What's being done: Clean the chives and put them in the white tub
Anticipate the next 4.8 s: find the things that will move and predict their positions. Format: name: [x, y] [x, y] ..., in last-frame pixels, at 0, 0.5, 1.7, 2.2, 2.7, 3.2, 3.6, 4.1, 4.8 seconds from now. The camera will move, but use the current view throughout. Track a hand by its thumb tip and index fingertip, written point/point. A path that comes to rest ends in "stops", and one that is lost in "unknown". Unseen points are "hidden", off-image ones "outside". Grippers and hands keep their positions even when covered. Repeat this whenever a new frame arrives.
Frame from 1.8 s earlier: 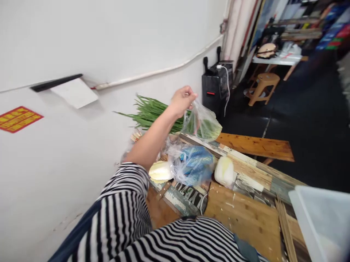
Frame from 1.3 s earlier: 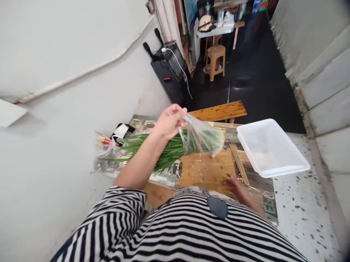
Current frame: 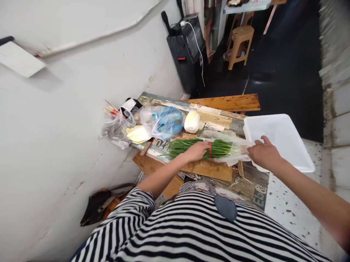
large bunch of green chives: [203, 148] [207, 149] [207, 149] [207, 149] [207, 149] [207, 147] [204, 149] [208, 160] [209, 157]
clear plastic chive bag: [230, 148] [229, 151] [229, 156] [227, 155] [229, 154] [228, 152] [243, 146] stops
red plastic tie: [210, 149] [209, 147] [209, 147] [209, 147] [209, 147] [209, 147] [210, 148] [211, 158] [211, 142]
left hand: [206, 152]/[212, 151] [218, 137]/[219, 137] [228, 138]/[234, 135] [227, 127]/[225, 126] unknown
right hand: [250, 154]/[253, 159] [242, 165]/[239, 165] [244, 149]/[242, 149] [245, 164]/[241, 163] [240, 160]/[235, 167] [244, 164]/[241, 171] [225, 143]/[222, 142] [213, 143]/[213, 145] [214, 143]/[212, 146]

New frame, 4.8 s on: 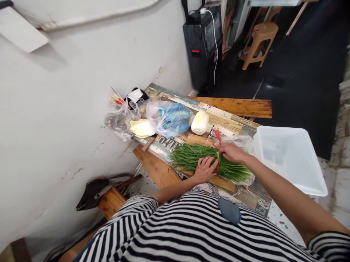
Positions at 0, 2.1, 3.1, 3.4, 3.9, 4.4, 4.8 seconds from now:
large bunch of green chives: [212, 161] [216, 152] [218, 155] [216, 158] [212, 164] [212, 157] [210, 152]
red plastic tie: [218, 148] [234, 189] [229, 190] [226, 191] [227, 210] [225, 202] [236, 200]
left hand: [216, 173]/[217, 161] [210, 166]/[219, 152] [210, 167]/[216, 161] [209, 171]/[214, 162] [211, 190]/[222, 189] [218, 172]/[228, 168] [220, 167]/[230, 165]
right hand: [222, 151]/[220, 153] [241, 195]/[241, 201] [231, 196]/[231, 197] [231, 197]/[231, 197] [226, 199]/[230, 197] [230, 199]/[230, 196] [244, 201]/[246, 198]

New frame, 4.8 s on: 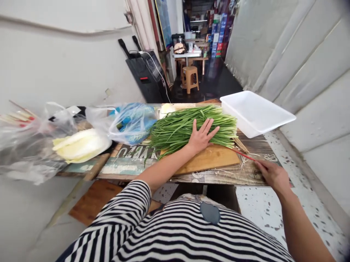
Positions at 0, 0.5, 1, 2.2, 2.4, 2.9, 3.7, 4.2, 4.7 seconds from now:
red plastic tie: [250, 159] [269, 168] stops
handful of chives: hidden hidden hidden [213, 147] [216, 147] [192, 149] [199, 150] [197, 151] [198, 148]
left hand: [212, 141]/[220, 127] [207, 160]/[211, 154] [212, 154]/[213, 152] [217, 148]/[219, 153] [217, 149]/[218, 152] [213, 149]/[214, 152] [221, 150]/[221, 150] [220, 156]/[216, 159] [219, 146]/[217, 149]
right hand: [256, 163]/[255, 162] [228, 154]/[227, 148] [237, 158]/[234, 156] [221, 147]/[222, 151] [224, 146]/[225, 149] [247, 140]/[242, 145] [240, 151]/[238, 150] [245, 147]/[244, 152] [234, 152]/[233, 151]

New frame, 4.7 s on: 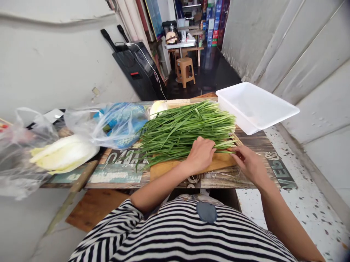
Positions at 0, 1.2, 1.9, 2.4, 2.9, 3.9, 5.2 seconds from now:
right hand: [232, 154]/[231, 152] [240, 152]/[240, 150] unknown

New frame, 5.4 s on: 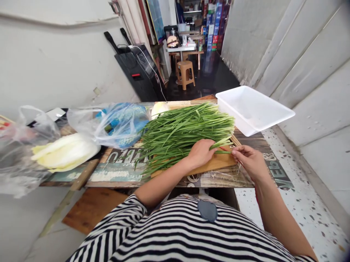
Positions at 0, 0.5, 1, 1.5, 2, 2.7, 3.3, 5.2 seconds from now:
left hand: [217, 149]/[215, 150] [220, 155]/[217, 157] [211, 145]/[210, 148] [217, 149]/[215, 150] [217, 153]/[213, 155] [215, 146]/[216, 140] [220, 150]/[218, 147] unknown
right hand: [230, 151]/[231, 151] [225, 152]/[227, 155] [231, 145]/[229, 144] [234, 158]/[232, 155] [224, 151]/[225, 153] [225, 150]/[226, 149] [225, 150]/[227, 156] [236, 157]/[232, 163]

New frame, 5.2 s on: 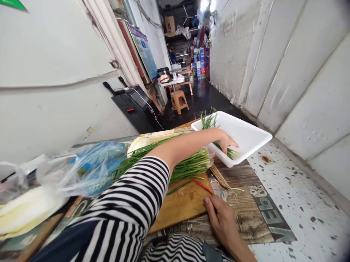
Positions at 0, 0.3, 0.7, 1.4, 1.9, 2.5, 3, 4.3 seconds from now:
a few chive stalks: hidden hidden hidden hidden hidden [177, 192] [172, 195] [170, 198]
right hand: [207, 201]/[206, 210] [209, 196]/[204, 198] [195, 171]/[194, 164] [183, 206]/[185, 201] [201, 174]/[204, 173] [197, 191]/[202, 191] [193, 197]/[189, 192] [195, 189]/[197, 191]

